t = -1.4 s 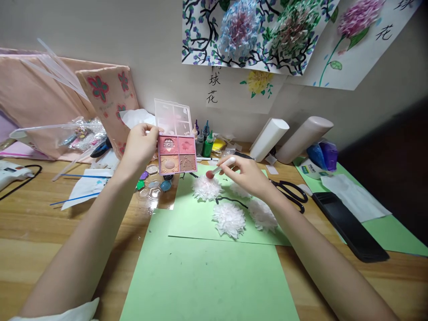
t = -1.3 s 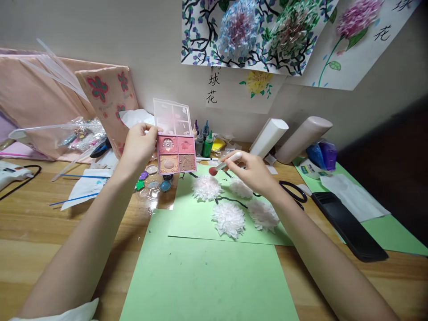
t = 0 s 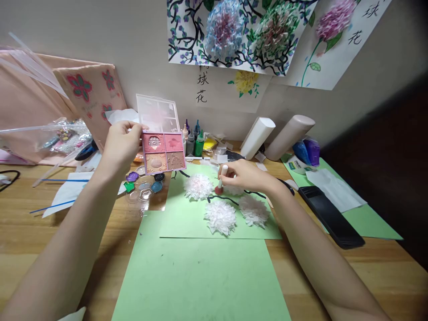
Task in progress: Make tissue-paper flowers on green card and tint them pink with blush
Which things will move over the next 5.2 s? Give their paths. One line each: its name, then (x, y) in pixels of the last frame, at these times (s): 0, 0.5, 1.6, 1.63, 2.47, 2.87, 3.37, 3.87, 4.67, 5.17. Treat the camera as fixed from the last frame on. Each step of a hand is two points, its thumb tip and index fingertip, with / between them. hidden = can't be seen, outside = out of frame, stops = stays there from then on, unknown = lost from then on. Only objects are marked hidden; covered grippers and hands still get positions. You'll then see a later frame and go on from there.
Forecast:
pink blush palette with clear lid: (162, 137) (161, 136) (157, 135) (157, 134) (170, 144) (182, 153) (184, 154) (181, 150) (176, 146) (173, 144)
white-handled makeup brush: (221, 179) (207, 175) (218, 147) (220, 144) (238, 132) (218, 150) (211, 178) (209, 174) (211, 173) (215, 173)
left hand: (141, 129)/(146, 131) (140, 129)/(146, 129) (137, 126)/(141, 127) (138, 126)/(141, 127) (152, 130)/(154, 133) (167, 140)/(168, 145) (169, 142)/(170, 146) (167, 139)/(169, 143) (160, 135)/(162, 139) (156, 132)/(158, 135)
right hand: (225, 177)/(225, 183) (212, 171)/(208, 176) (224, 165)/(219, 163) (224, 163)/(219, 161) (228, 135)/(227, 135) (221, 147)/(214, 153) (213, 179)/(206, 183) (211, 179)/(202, 179) (215, 179)/(202, 178) (220, 177)/(207, 178)

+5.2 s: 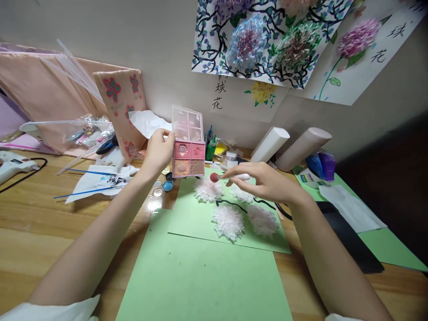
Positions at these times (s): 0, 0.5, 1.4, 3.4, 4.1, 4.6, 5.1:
pink blush palette with clear lid: (189, 145) (183, 140) (183, 138) (184, 174) (186, 173) (186, 170) (185, 167)
white-handled makeup brush: (229, 177) (221, 181) (220, 181) (216, 182) (213, 175) (211, 178) (221, 171)
left hand: (174, 133)/(175, 136) (167, 129)/(168, 131) (166, 128)/(169, 129) (179, 156)/(175, 158) (179, 156)/(177, 159) unknown
right hand: (234, 181)/(220, 181) (222, 177)/(218, 184) (219, 174)/(220, 183) (218, 182)/(215, 186) (216, 177)/(209, 176) (215, 178)/(210, 179) (227, 170)/(222, 174)

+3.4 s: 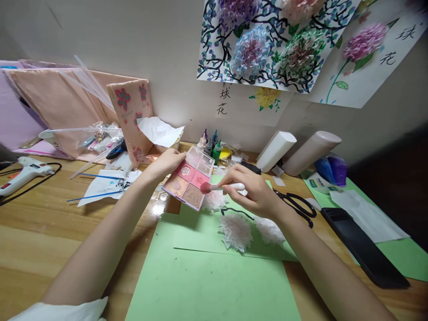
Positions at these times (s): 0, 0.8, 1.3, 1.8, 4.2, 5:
pink blush palette with clear lid: (191, 178) (193, 177) (192, 174) (191, 172) (150, 138) (176, 145)
white-handled makeup brush: (223, 187) (220, 180) (217, 183) (228, 176) (190, 241) (253, 171)
right hand: (225, 187)/(222, 191) (223, 182)/(216, 181) (222, 183)/(216, 184) (234, 175)/(229, 179) (199, 262)/(192, 272) (261, 189)/(248, 182)

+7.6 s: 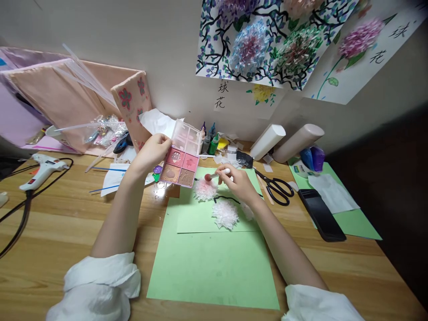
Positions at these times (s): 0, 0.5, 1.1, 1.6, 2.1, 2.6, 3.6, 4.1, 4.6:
pink blush palette with clear lid: (183, 155) (192, 160) (193, 162) (192, 164) (189, 164) (179, 155) stops
white-handled makeup brush: (217, 175) (218, 169) (215, 175) (218, 176) (216, 179) (212, 181) (217, 186) (215, 180) (214, 175)
left hand: (172, 142)/(170, 145) (183, 147)/(183, 152) (185, 150)/(183, 155) (185, 151)/(181, 156) (183, 151)/(180, 156) (169, 144)/(168, 147) (171, 144)/(170, 148) stops
right hand: (217, 172)/(216, 175) (224, 175)/(218, 170) (220, 180)/(214, 178) (223, 182)/(217, 180) (220, 185)/(214, 183) (215, 172)/(214, 179) (216, 181)/(217, 188) (216, 178)/(215, 182) (217, 176)/(212, 176)

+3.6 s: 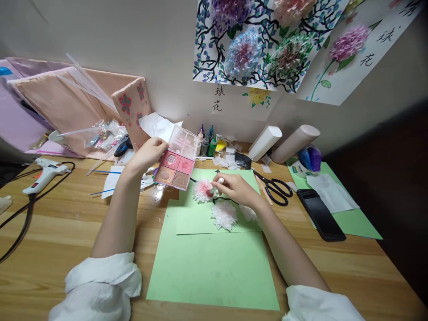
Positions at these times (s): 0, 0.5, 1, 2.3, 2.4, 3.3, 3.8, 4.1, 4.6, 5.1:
pink blush palette with clear lid: (179, 159) (178, 159) (178, 160) (187, 168) (186, 168) (183, 167) (178, 161) (179, 161) (185, 165) (193, 167)
white-handled makeup brush: (215, 187) (213, 181) (212, 176) (208, 183) (208, 184) (212, 184) (208, 180) (205, 190) (209, 175) (209, 186)
left hand: (170, 147)/(169, 151) (171, 147)/(170, 150) (173, 148)/(171, 151) (181, 152)/(182, 157) (181, 153)/(182, 157) (177, 153)/(179, 157) (170, 146)/(170, 152) (171, 147)/(171, 152) (178, 151)/(178, 156) (186, 154)/(186, 158)
right hand: (214, 183)/(215, 189) (214, 180)/(213, 184) (215, 177)/(210, 178) (211, 189)/(205, 187) (211, 188)/(206, 188) (213, 186)/(210, 187) (212, 180)/(209, 182) (209, 188)/(205, 192) (214, 182)/(208, 179) (214, 191)/(207, 189)

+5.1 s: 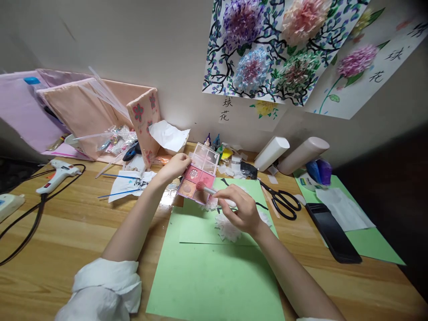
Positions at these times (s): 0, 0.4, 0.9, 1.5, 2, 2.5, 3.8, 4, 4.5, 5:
pink blush palette with clear lid: (199, 175) (201, 171) (201, 168) (198, 168) (186, 160) (185, 159) (209, 174) (209, 174) (205, 170) (188, 156)
white-handled makeup brush: (216, 195) (206, 194) (206, 194) (220, 190) (217, 193) (216, 193) (213, 191) (214, 192) (236, 176) (220, 186)
left hand: (193, 161)/(193, 165) (194, 161)/(193, 164) (194, 160)/(195, 163) (190, 159)/(191, 161) (178, 150)/(179, 152) (178, 148)/(178, 151) (202, 161)/(203, 164) (202, 161)/(201, 164) (198, 158)/(197, 162) (176, 145)/(179, 148)
right hand: (221, 201)/(214, 199) (212, 203)/(204, 200) (210, 202)/(206, 200) (225, 192)/(220, 194) (217, 191)/(219, 196) (216, 191)/(217, 196) (215, 201)/(209, 198) (216, 199)/(211, 198) (261, 168)/(242, 175) (225, 179)/(222, 187)

